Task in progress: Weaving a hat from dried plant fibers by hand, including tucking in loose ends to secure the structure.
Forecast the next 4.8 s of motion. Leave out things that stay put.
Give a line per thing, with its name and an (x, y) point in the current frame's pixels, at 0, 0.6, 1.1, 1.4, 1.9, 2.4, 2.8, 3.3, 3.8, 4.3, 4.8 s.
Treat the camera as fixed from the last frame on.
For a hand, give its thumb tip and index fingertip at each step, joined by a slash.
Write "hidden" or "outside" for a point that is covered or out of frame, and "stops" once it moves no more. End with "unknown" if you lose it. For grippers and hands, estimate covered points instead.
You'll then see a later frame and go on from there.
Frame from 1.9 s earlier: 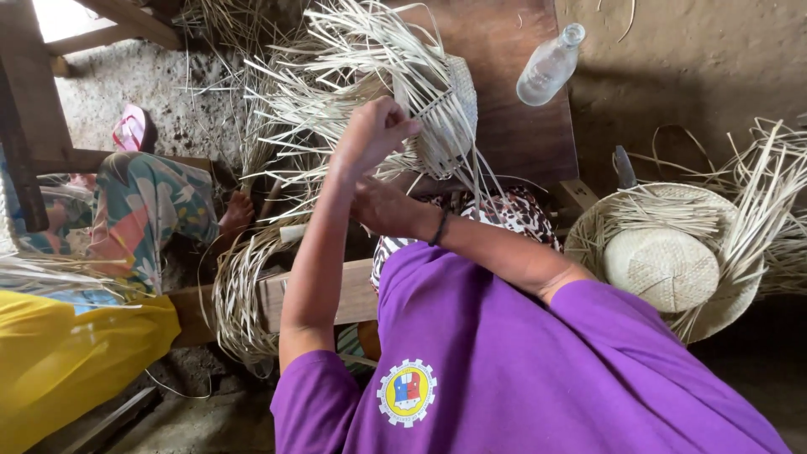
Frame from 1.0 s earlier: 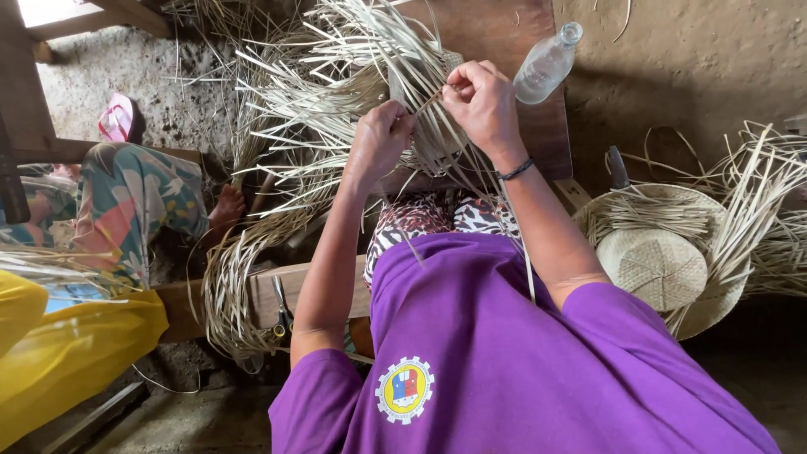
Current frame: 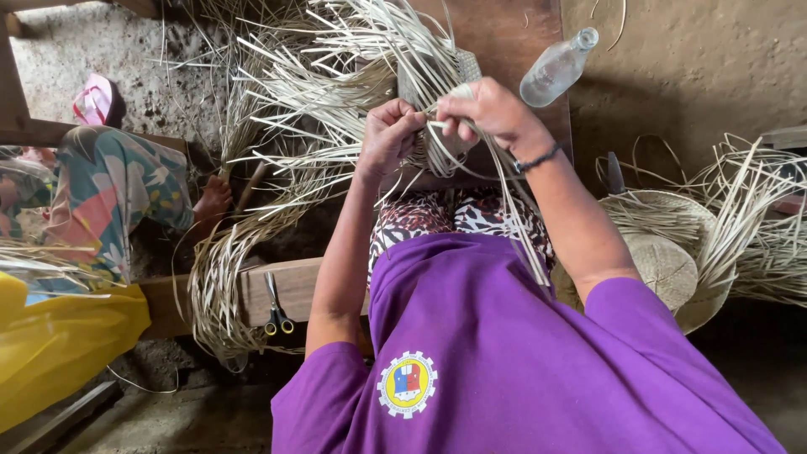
left hand: (423, 113)/(412, 123) (424, 114)/(409, 127) (419, 115)/(409, 126) (421, 117)/(413, 122) (417, 115)/(413, 118) (413, 121)/(413, 104) (412, 121)/(415, 111) (412, 118)/(408, 105) (427, 109)/(409, 80) (426, 113)/(403, 86) (424, 108)/(407, 87)
right hand: (435, 105)/(438, 120) (459, 100)/(467, 57) (390, 76)/(413, 4) (440, 148)/(441, 152) (500, 148)/(504, 145) (433, 100)/(418, 91) (417, 107)/(418, 99) (431, 132)/(436, 133) (448, 103)/(438, 91) (426, 107)/(428, 99) (434, 119)/(430, 107)

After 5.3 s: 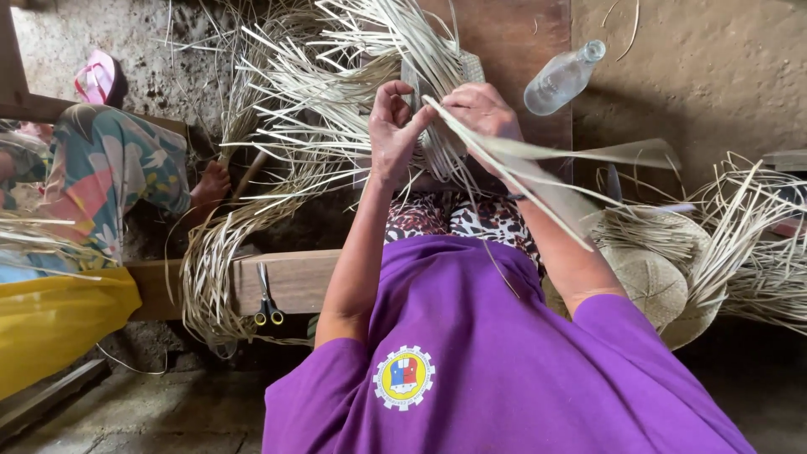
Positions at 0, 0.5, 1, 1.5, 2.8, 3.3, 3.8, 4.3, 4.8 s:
left hand: (433, 109)/(411, 93) (435, 108)/(408, 73) (436, 110)/(416, 56) (437, 107)/(386, 47) (443, 104)/(401, 44) (446, 96)/(406, 54) (447, 97)/(429, 43) (448, 100)/(410, 33) (450, 95)/(428, 46)
right hand: (441, 124)/(441, 109) (434, 76)/(437, 75) (442, 104)/(429, 65) (443, 107)/(426, 45) (441, 89)/(442, 81) (460, 101)/(455, 101) (465, 64)/(458, 59) (453, 95)/(462, 87) (450, 74)/(473, 66)

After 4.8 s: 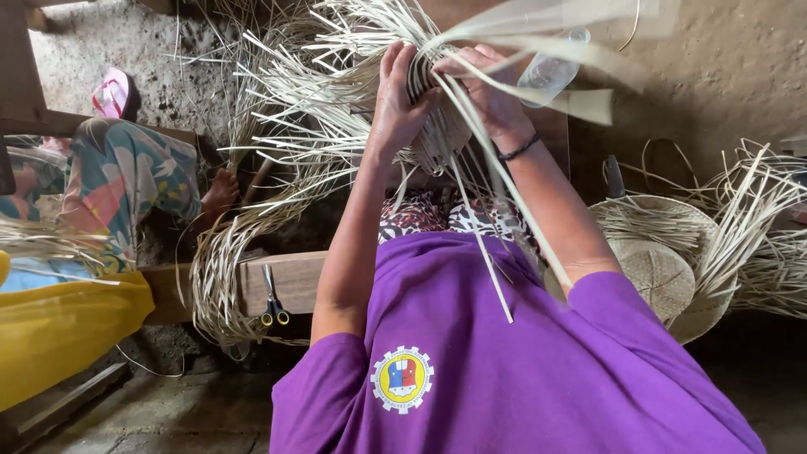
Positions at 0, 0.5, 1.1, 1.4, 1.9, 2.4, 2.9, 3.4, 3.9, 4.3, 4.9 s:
left hand: (437, 92)/(413, 46) (440, 86)/(406, 48) (440, 85)/(441, 78) (441, 81)/(438, 80) (394, 41)/(390, 41) (425, 100)/(401, 128) (422, 98)/(398, 122) (419, 99)/(397, 120) (415, 105)/(409, 118) stops
right hand: (437, 72)/(459, 63) (452, 99)/(449, 98) (437, 60)/(439, 57) (452, 94)/(452, 87) (460, 101)/(459, 109) (448, 92)/(451, 89) (452, 75)/(458, 81) (453, 83)/(447, 78) (346, 184)/(348, 181) (357, 186)/(355, 189) (451, 96)/(456, 139)

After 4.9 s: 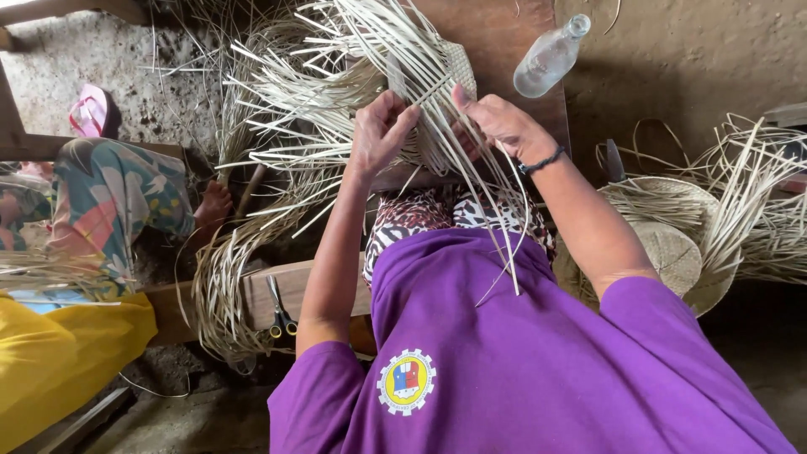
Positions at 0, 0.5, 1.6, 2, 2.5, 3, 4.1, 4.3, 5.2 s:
left hand: (416, 111)/(408, 121) (417, 111)/(401, 127) (404, 113)/(405, 94) (400, 115)/(402, 108) (414, 106)/(394, 97) (416, 107)/(391, 89) (422, 99)/(374, 81) (421, 94)/(392, 71) (419, 94)/(388, 63)
right hand: (454, 93)/(461, 136) (403, 69)/(412, 85) (397, 52)/(399, 36) (397, 91)/(403, 91) (434, 132)/(433, 130) (419, 110)/(401, 82) (440, 117)/(433, 120) (440, 96)/(431, 88) (431, 103)/(428, 88)

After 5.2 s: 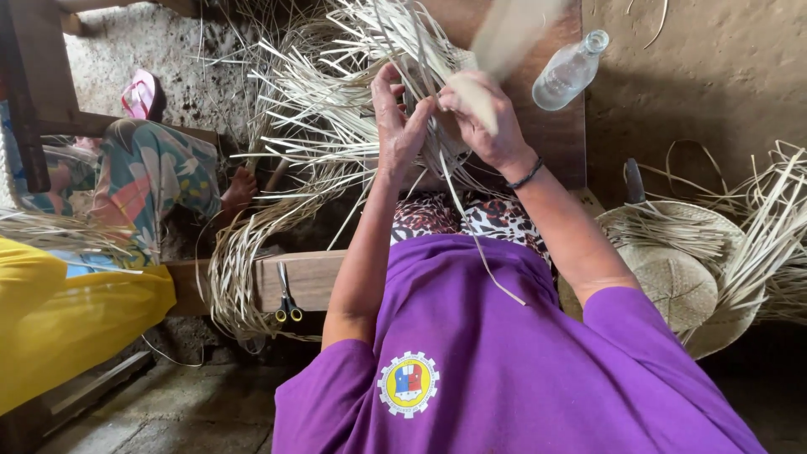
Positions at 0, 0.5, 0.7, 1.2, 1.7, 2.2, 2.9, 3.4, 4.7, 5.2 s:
left hand: (428, 98)/(402, 67) (434, 96)/(409, 71) (439, 90)/(403, 60) (446, 96)/(432, 58) (438, 88)/(409, 57) (448, 87)/(405, 55) (452, 83)/(407, 55) (446, 88)/(445, 79) (435, 61)/(429, 63) (355, 53)/(357, 74)
right hand: (440, 109)/(438, 94) (434, 85)/(441, 84) (456, 117)/(451, 108) (447, 91)/(438, 61) (438, 78)/(448, 74) (437, 69)/(443, 69) (457, 74)/(444, 60) (450, 81)/(440, 54) (464, 112)/(458, 102) (460, 77)/(461, 80)

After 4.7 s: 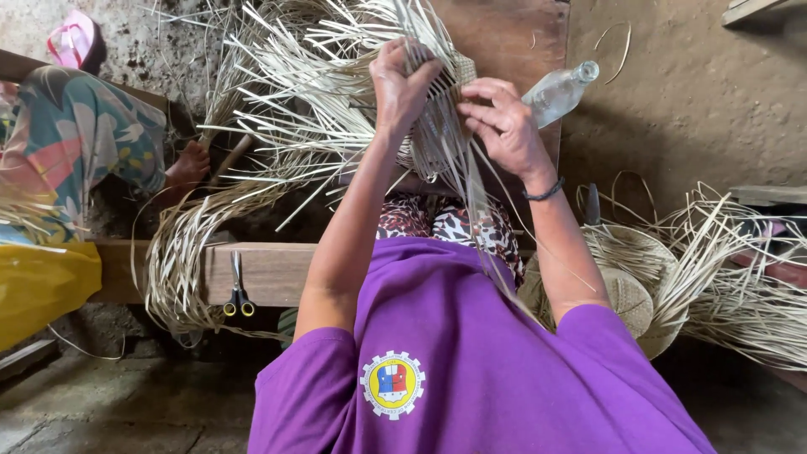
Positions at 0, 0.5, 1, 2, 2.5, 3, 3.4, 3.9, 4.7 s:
partly woven straw hat with loose fibers: (422, 98) (419, 98) (420, 101) (416, 99) (412, 102) (411, 102) (407, 95) (400, 93) (406, 99)
left hand: (436, 62)/(430, 64) (360, 39)/(357, 62) (424, 97)/(407, 115) (416, 108)/(409, 116) (410, 106)/(394, 117) (410, 111)/(401, 120) (404, 107)/(395, 117) (400, 106)/(389, 92) (408, 96)/(391, 92)
right hand: (463, 119)/(458, 108) (460, 83)/(461, 86) (466, 72)/(459, 73) (333, 177)/(335, 172) (481, 93)/(458, 148) (490, 30)/(455, 39) (409, 104)/(442, 29) (401, 29)/(410, 12) (427, 102)/(419, 91)

